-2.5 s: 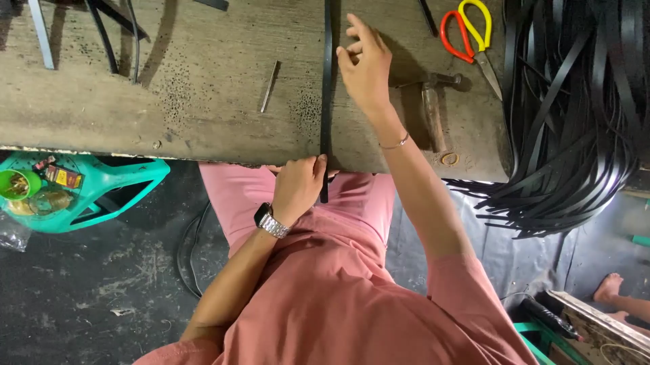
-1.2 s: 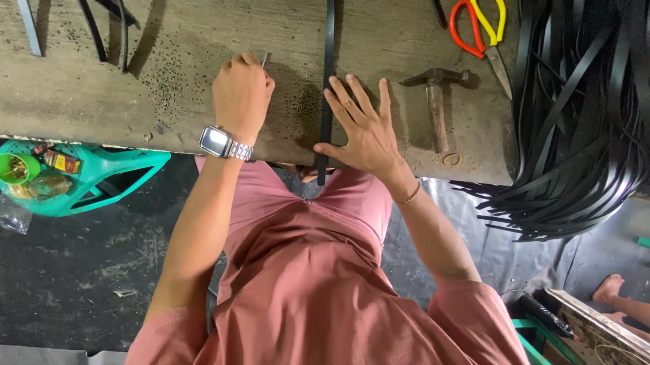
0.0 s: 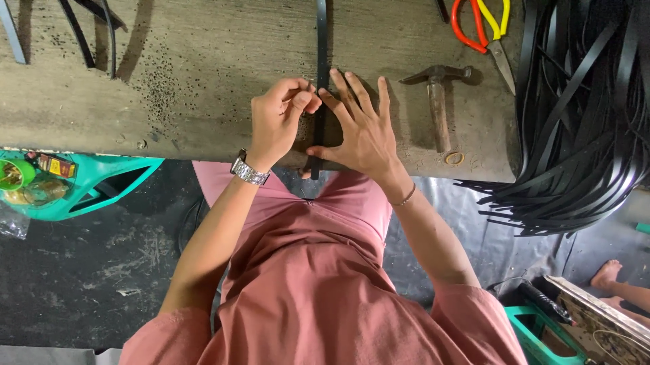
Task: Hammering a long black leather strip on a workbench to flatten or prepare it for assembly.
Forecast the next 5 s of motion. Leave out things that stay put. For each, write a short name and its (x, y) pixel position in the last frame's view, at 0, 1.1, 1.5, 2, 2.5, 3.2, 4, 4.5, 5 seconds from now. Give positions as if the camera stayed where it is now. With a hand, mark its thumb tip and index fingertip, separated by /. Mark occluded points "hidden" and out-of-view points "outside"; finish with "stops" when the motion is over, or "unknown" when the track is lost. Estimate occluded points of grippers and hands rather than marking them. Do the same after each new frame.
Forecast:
wooden-handled hammer: (438, 101) (438, 101) (438, 101) (438, 101) (438, 101) (379, 124) (447, 124) (422, 96) (422, 96)
thin metal hole punch: (311, 91) (313, 94) (314, 93) (324, 103) (325, 110) (325, 109) (328, 112) (329, 112) (296, 69)
left hand: (307, 91)/(312, 88) (318, 94)/(313, 89) (319, 95)/(314, 90) (326, 106)/(324, 106) (325, 107)/(325, 111) (328, 114)/(325, 117) (329, 116)/(329, 113) (333, 115)/(331, 112) (299, 61)/(303, 66)
right hand: (300, 151)/(320, 90) (304, 148)/(323, 89) (304, 149)/(322, 90) (305, 151)/(323, 89) (418, 102)/(446, 86) (364, 150)/(382, 152) (424, 141)/(430, 152) (343, 122)/(341, 97) (315, 126)/(324, 94)

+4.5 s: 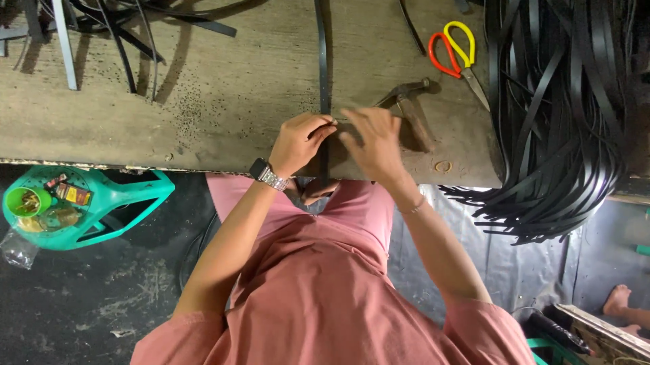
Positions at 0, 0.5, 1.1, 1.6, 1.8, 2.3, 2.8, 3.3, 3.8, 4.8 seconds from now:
wooden-handled hammer: (412, 112) (412, 112) (412, 112) (412, 112) (412, 112) (394, 125) (443, 155) (425, 101) (413, 99) (413, 99)
thin metal hole punch: (332, 124) (306, 85) (317, 98) (323, 103) (328, 109) (329, 116) (329, 116) (332, 115) (326, 109) (316, 90)
left hand: (335, 127)/(334, 124) (309, 78)/(311, 83) (323, 94)/(324, 100) (328, 106)/(328, 107) (331, 112)/(331, 116) (329, 116)/(330, 121) (329, 117)/(331, 119) (332, 117)/(333, 117) (332, 110)/(330, 111) (322, 87)/(322, 90)
right hand: (344, 133)/(342, 112) (320, 139)/(327, 111) (322, 138)/(333, 117) (334, 133)/(343, 117) (395, 121)/(416, 112) (370, 140)/(386, 146) (394, 156)/(404, 161) (421, 112)/(433, 108) (323, 134)/(337, 120) (317, 132)/(329, 104)

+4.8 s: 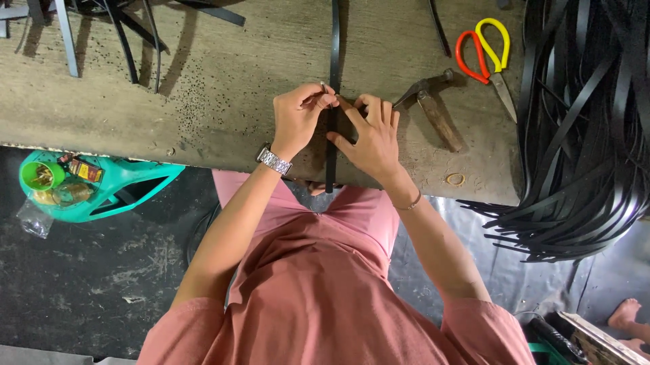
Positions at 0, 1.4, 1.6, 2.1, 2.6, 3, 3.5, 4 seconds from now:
long black leather strip: (335, 81) (335, 81) (335, 81) (335, 81) (335, 81) (326, 94) stops
wooden-handled hammer: (433, 108) (421, 108) (372, 119) (421, 98) (423, 105) stops
thin metal hole punch: (327, 92) (339, 105) (337, 105) (340, 107) (311, 84) (303, 88) (316, 108) (321, 110)
left hand: (333, 90)/(333, 93) (340, 110)/(338, 112) (338, 110)/(337, 111) (341, 110)/(344, 108) (310, 74)/(316, 89) (305, 85)/(308, 85) (323, 107)/(322, 107) (329, 112)/(328, 119)
right hand: (325, 135)/(340, 106) (401, 129)/(433, 137) (365, 138)/(383, 148) (413, 116)/(432, 94) (330, 124)/(339, 112) (322, 138)/(335, 101) (318, 147)/(333, 117) (319, 147)/(337, 114)

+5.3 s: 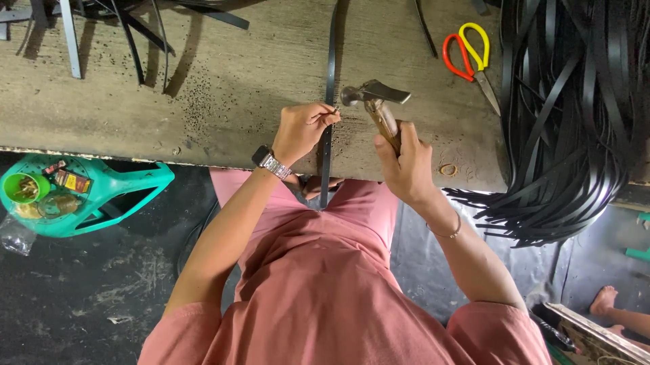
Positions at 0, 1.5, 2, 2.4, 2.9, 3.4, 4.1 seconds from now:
wooden-handled hammer: (384, 120) (448, 106) (419, 106) stops
thin metal hole punch: (335, 112) (339, 117) (339, 114) (329, 99) (320, 82) (323, 96) (329, 99)
left hand: (339, 116)/(332, 117) (340, 120)/(337, 118) (341, 116)/(339, 117) (337, 95)/(336, 108) (325, 76)/(326, 77) (328, 91)/(330, 97) (335, 100)/(333, 106)
right hand: (379, 137)/(388, 139) (437, 124)/(442, 134) (342, 134)/(345, 117) (329, 133)/(343, 123) (327, 136)/(333, 108) (327, 138)/(340, 118) (328, 141)/(340, 118)

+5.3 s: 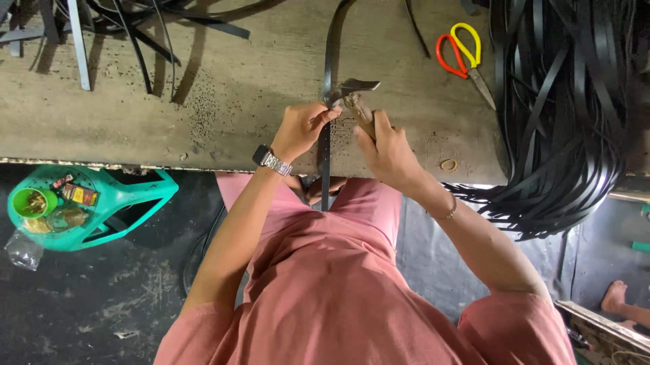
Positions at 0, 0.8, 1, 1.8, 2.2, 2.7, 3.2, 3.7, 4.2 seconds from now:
wooden-handled hammer: (362, 114) (409, 102) (400, 106) (400, 106) (400, 106) (400, 106) (400, 106) (399, 96) (368, 105)
thin metal hole punch: (334, 107) (333, 110) (331, 112) (309, 84) (315, 86) (321, 86) (325, 91) (332, 93) (332, 97)
left hand: (332, 111)/(329, 120) (336, 114)/(337, 108) (336, 111)/(336, 109) (312, 79)/(310, 84) (318, 81)/(318, 84) (328, 86)/(323, 89) (330, 90)/(326, 95) (335, 96)/(328, 97) (336, 99)/(329, 102)
right hand: (357, 128)/(371, 138) (407, 114)/(420, 110) (375, 119)/(376, 109) (326, 117)/(338, 108) (329, 121)/(333, 101) (327, 121)/(336, 104) (354, 117)/(358, 102) (397, 112)/(413, 118) (364, 126)/(381, 132)

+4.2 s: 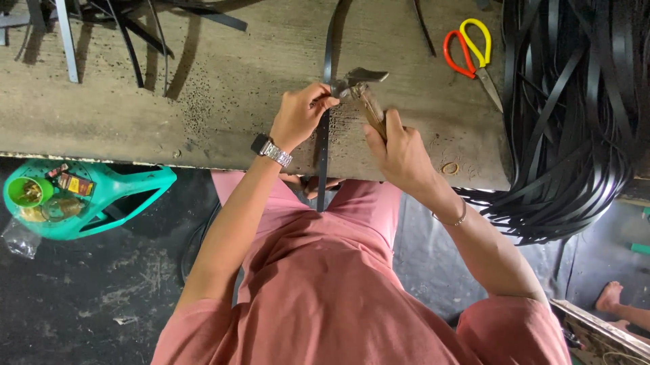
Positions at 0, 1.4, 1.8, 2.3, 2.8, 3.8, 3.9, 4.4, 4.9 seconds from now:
wooden-handled hammer: (371, 106) (406, 106) (409, 104) (409, 104) (409, 104) (409, 104) (409, 104) (403, 97) (362, 93)
thin metal hole punch: (334, 95) (332, 93) (328, 92) (315, 70) (317, 70) (328, 77) (328, 78) (329, 78) (329, 83)
left hand: (338, 98)/(331, 100) (330, 96)/(334, 84) (335, 93)/(327, 95) (318, 65)/(318, 69) (320, 66)/(322, 73) (332, 79)/(329, 84) (331, 79)/(330, 86) (326, 82)/(331, 87) (329, 85)/(329, 95)
right hand: (366, 128)/(384, 134) (411, 127)/(419, 112) (329, 115)/(338, 114) (327, 115)/(333, 97) (328, 115)/(333, 97) (395, 109)/(411, 90) (407, 122)/(422, 104) (400, 114)/(406, 122) (358, 115)/(375, 114)

